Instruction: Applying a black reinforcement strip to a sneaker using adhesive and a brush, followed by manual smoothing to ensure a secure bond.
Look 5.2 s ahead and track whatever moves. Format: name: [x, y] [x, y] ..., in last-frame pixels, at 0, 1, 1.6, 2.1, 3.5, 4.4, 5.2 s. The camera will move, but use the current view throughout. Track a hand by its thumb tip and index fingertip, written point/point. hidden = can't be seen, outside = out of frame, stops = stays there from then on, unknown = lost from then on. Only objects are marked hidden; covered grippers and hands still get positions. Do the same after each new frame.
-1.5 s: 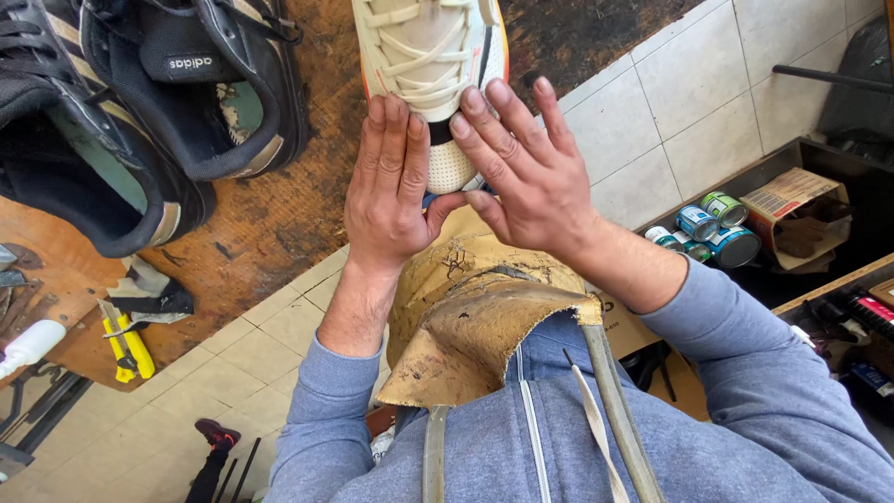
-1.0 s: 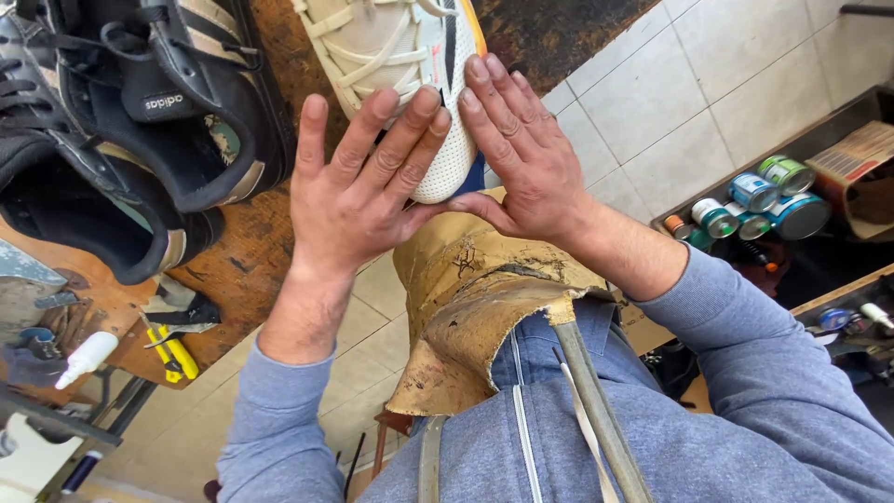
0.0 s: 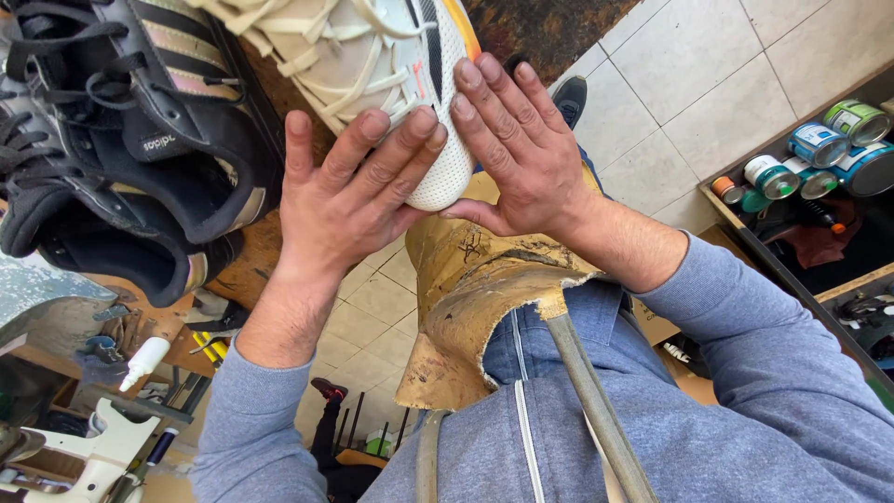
white sneaker with black toe strip: [356, 49] [379, 79] [369, 73] [376, 67] [367, 72] [369, 80] [309, 93]
left hand: [453, 196]/[444, 132] [445, 215]/[409, 151] [442, 222]/[375, 172] [442, 212]/[411, 162] [450, 214]/[364, 155] [449, 219]/[367, 172] [409, 250]/[338, 204]
right hand: [439, 219]/[454, 104] [444, 224]/[426, 144] [448, 237]/[429, 148] [440, 221]/[424, 148] [436, 225]/[423, 142] [439, 241]/[427, 136] [477, 107]/[447, 23]

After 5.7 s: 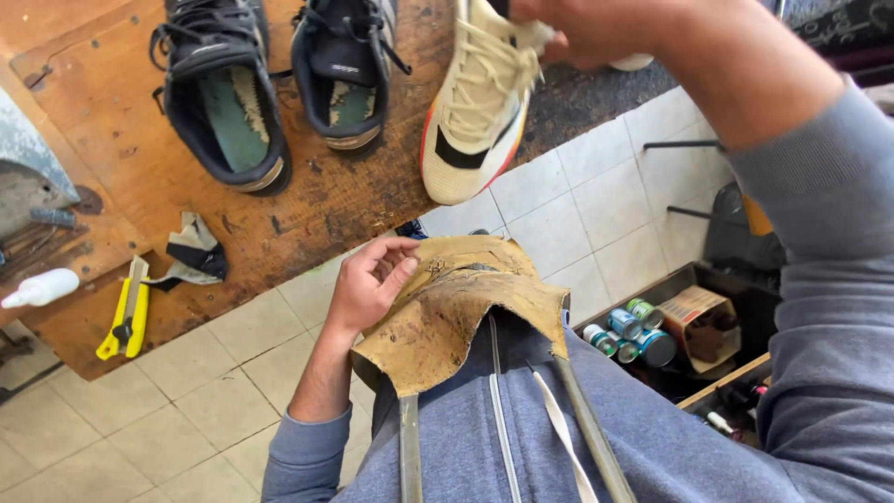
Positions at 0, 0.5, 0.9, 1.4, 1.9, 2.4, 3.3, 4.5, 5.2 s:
white sneaker with black toe strip: [482, 87] [508, 141] [491, 133] [499, 100] [496, 100] [491, 103] [490, 103] [491, 115] [490, 111]
left hand: [416, 262]/[415, 243] [457, 218]/[434, 149] [457, 174]/[443, 118] [481, 153]/[461, 77] [488, 150]/[473, 80] [478, 147]/[467, 89] [480, 145]/[471, 93] [474, 155]/[461, 102] [473, 156]/[463, 101]
right hand: [540, 62]/[531, 30] [530, 197]/[549, 192] [515, 226]/[520, 222] [542, 113]/[518, 66] [533, 120]/[505, 74] [532, 118]/[503, 77] [532, 114]/[504, 77] [540, 117]/[511, 90] [537, 121]/[505, 75]

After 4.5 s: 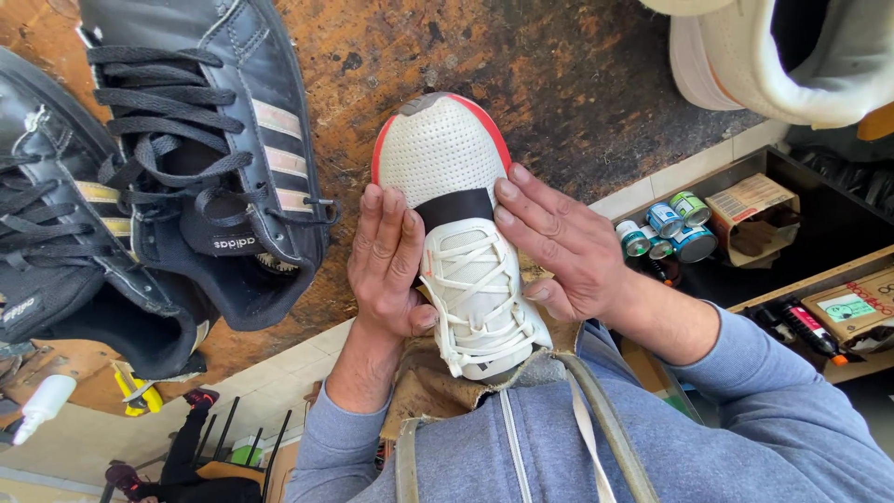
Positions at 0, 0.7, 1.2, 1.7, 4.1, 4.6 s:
white sneaker with black toe strip: [464, 245] [470, 239] [475, 236] [476, 229] hidden hidden
left hand: [436, 325]/[420, 214] [435, 323]/[423, 212] [442, 329]/[436, 222] [442, 331]/[429, 209] [328, 400]/[335, 372] [309, 412]/[313, 384]
right hand: [529, 298]/[491, 220] [526, 290]/[482, 194] [528, 302]/[468, 212] [520, 310]/[463, 205] unknown

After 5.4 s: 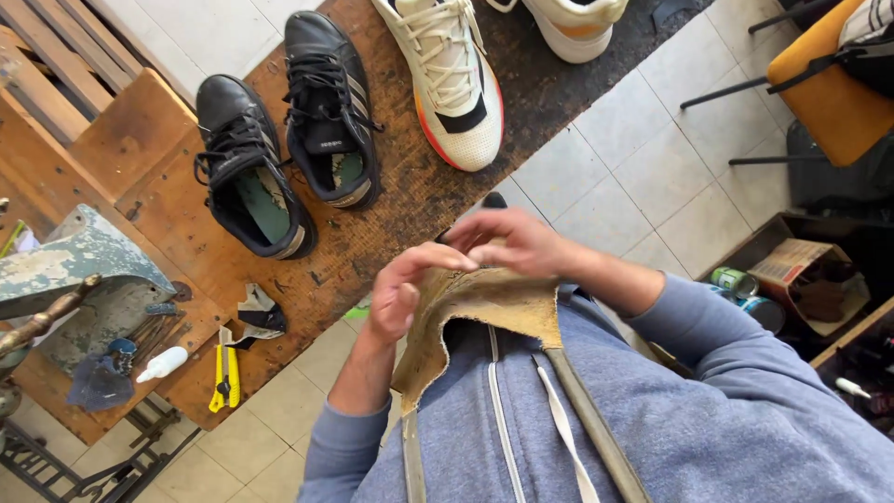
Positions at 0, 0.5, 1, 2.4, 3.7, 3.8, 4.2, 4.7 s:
white sneaker with black toe strip: [447, 63] [447, 63] [447, 63] [451, 76] [464, 24] stops
white sneaker with plain toe: [573, 17] [573, 17] [573, 17] [573, 17] outside outside [547, 15] [559, 30]
black reinforcement strip: [673, 11] [673, 11] [673, 11] [673, 11] outside outside outside outside
left hand: [402, 293]/[453, 273] [464, 268]/[519, 272] [559, 330]/[628, 335] [505, 165]/[472, 129] outside outside [667, 83]/[636, 63] [618, 43]/[608, 27]
right hand: [476, 251]/[447, 232] [494, 282]/[501, 290] [608, 335]/[617, 337] [528, 119]/[489, 116] outside [701, 1]/outside [691, 8]/outside outside

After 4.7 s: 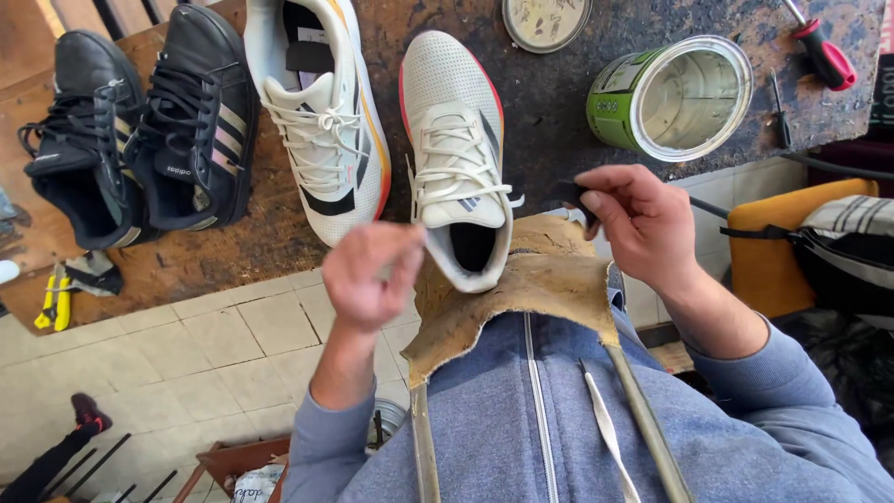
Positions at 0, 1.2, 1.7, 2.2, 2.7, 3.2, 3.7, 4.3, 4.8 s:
black reinforcement strip: [576, 197] [569, 245] [682, 252] [685, 246] [684, 254] [621, 239] [604, 232] [608, 242] [600, 230]
thin green-handled brush: [703, 110] [703, 110] [703, 110] [703, 110] [703, 110] [711, 90] outside [862, 109] [758, 74]
left hand: [429, 254]/[430, 233] [528, 244]/[545, 218] [623, 255]/[628, 235] [645, 237]/[644, 231] [654, 245]/[660, 231] [587, 242]/[588, 226] [587, 242]/[580, 211] [585, 250]/[580, 232] [585, 247]/[579, 226]
right hand: [581, 196]/[578, 180] [574, 289]/[533, 274] [668, 235]/[660, 229] [690, 246]/[673, 247] [682, 246]/[672, 242] [723, 100]/[725, 104] outside [844, 98]/[829, 97] [726, 66]/[743, 75]

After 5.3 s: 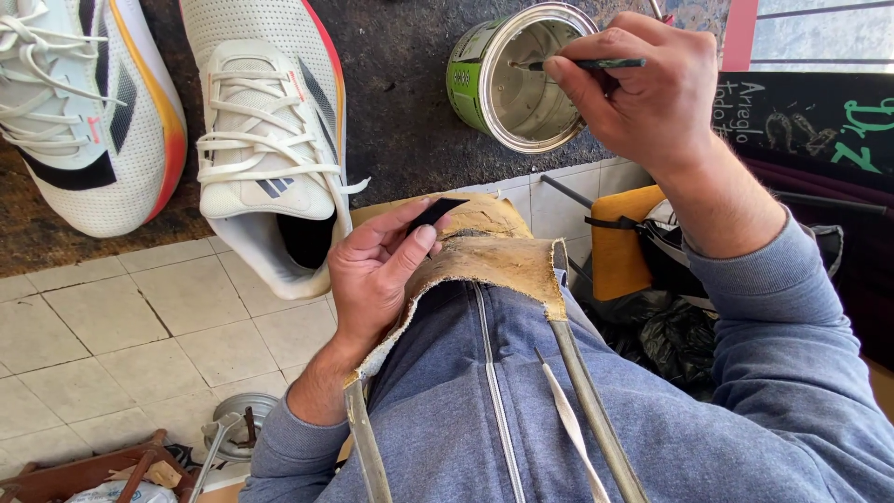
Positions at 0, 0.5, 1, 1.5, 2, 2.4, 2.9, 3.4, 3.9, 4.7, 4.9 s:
black reinforcement strip: [434, 212] [436, 203] [456, 194] [488, 220] [481, 214] [484, 215] [471, 195] [447, 180] [435, 180] [462, 184] [463, 190]
thin green-handled brush: [584, 64] [677, 51] [669, 146] [658, 270] [717, 278] [691, 226] [685, 256] [704, 122] [584, 84] [656, 248] [634, 241]
left hand: [431, 234]/[425, 204] [432, 223]/[421, 185] [447, 226]/[436, 177] [480, 252]/[466, 196] [473, 240]/[452, 186] [476, 240]/[455, 185] [462, 222]/[444, 171] [436, 207]/[420, 161] [419, 205]/[408, 168] [441, 211]/[438, 172] [440, 216]/[437, 178]
right hand: [551, 51]/[565, 58] [696, 20]/[679, 48] [852, 206]/[800, 189] [633, 259]/[602, 242] [680, 274]/[638, 243] [660, 232]/[626, 204] [648, 239]/[615, 231] [681, 98]/[666, 109] [557, 75]/[568, 79] [648, 249]/[622, 225] [625, 235]/[595, 222]

